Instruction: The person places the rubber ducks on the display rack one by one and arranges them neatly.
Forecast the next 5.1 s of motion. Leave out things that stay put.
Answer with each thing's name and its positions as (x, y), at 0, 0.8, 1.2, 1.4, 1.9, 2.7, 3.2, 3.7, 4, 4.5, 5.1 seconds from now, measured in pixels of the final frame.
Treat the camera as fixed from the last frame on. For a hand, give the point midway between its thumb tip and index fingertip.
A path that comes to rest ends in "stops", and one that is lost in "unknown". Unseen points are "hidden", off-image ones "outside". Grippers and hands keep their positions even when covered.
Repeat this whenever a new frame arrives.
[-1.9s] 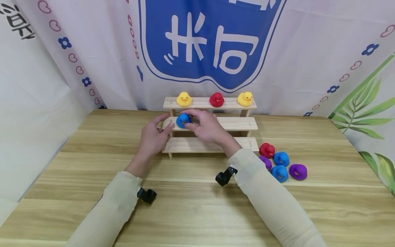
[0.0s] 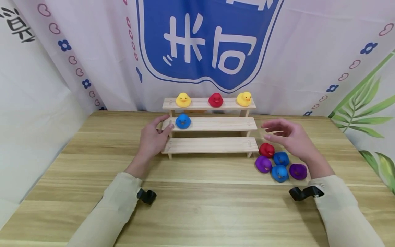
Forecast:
red rubber duck: (267, 150) (267, 150) (267, 150) (265, 148) (267, 134) (262, 121) (241, 119) (219, 120) (215, 121) stops
right hand: (258, 130) (259, 148) (258, 149) (258, 147) (260, 132) (257, 119) (234, 119) (214, 119) stops

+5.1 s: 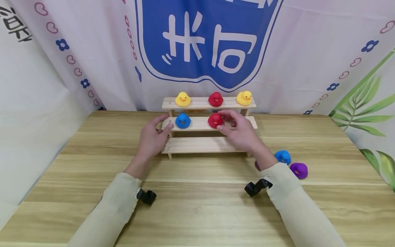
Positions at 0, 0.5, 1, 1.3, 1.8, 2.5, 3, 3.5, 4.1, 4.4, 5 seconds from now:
blue rubber duck: (283, 157) (283, 157) (283, 157) (283, 157) (283, 157) (283, 157) (283, 157) (283, 157) (280, 146) (278, 141) (272, 135)
right hand: (212, 119) (216, 120) (230, 122) (241, 120) (259, 127) (271, 144) (274, 151) (274, 157) (272, 145) (271, 139) (266, 133)

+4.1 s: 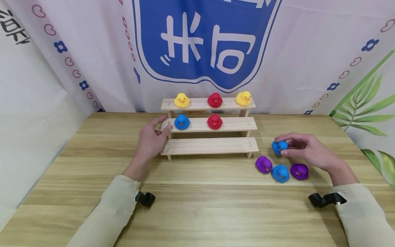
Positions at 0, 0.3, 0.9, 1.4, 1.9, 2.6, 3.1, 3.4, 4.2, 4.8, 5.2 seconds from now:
blue rubber duck: (280, 148) (278, 142) (272, 137) (270, 129) (258, 125) (246, 123) stops
right hand: (272, 146) (271, 139) (266, 134) (265, 128) (252, 122) (240, 120) (241, 119) (246, 118) (260, 142) (258, 156) (257, 161)

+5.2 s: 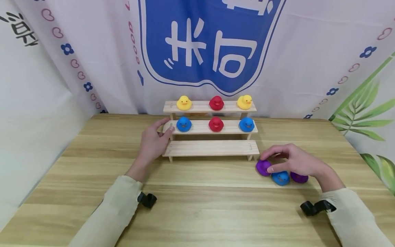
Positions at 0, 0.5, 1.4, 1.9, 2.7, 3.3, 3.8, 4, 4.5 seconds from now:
purple rubber duck: (264, 167) (264, 168) (264, 162) (263, 158) (242, 147) (220, 143) (203, 147) (197, 148) (190, 147)
right hand: (257, 163) (257, 166) (257, 160) (259, 158) (238, 146) (216, 143) (197, 147) (191, 148) (183, 146)

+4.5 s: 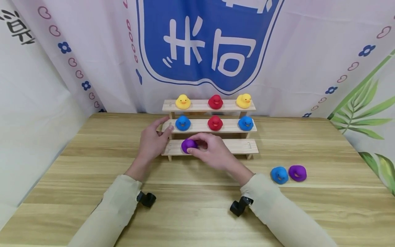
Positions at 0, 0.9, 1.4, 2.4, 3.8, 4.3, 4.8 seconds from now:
right hand: (182, 145) (178, 143) (189, 146) (238, 146) (274, 168) (271, 174) (270, 173)

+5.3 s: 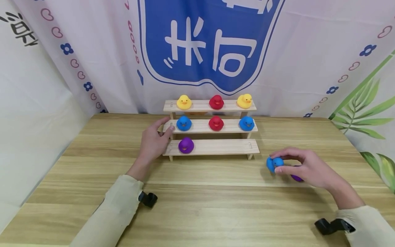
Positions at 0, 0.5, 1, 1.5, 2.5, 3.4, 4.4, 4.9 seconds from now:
blue rubber duck: (275, 165) (265, 157) (250, 152) (233, 146) (218, 146) stops
right hand: (266, 162) (258, 156) (243, 151) (227, 147) (211, 145) (231, 147) (272, 155) (284, 162)

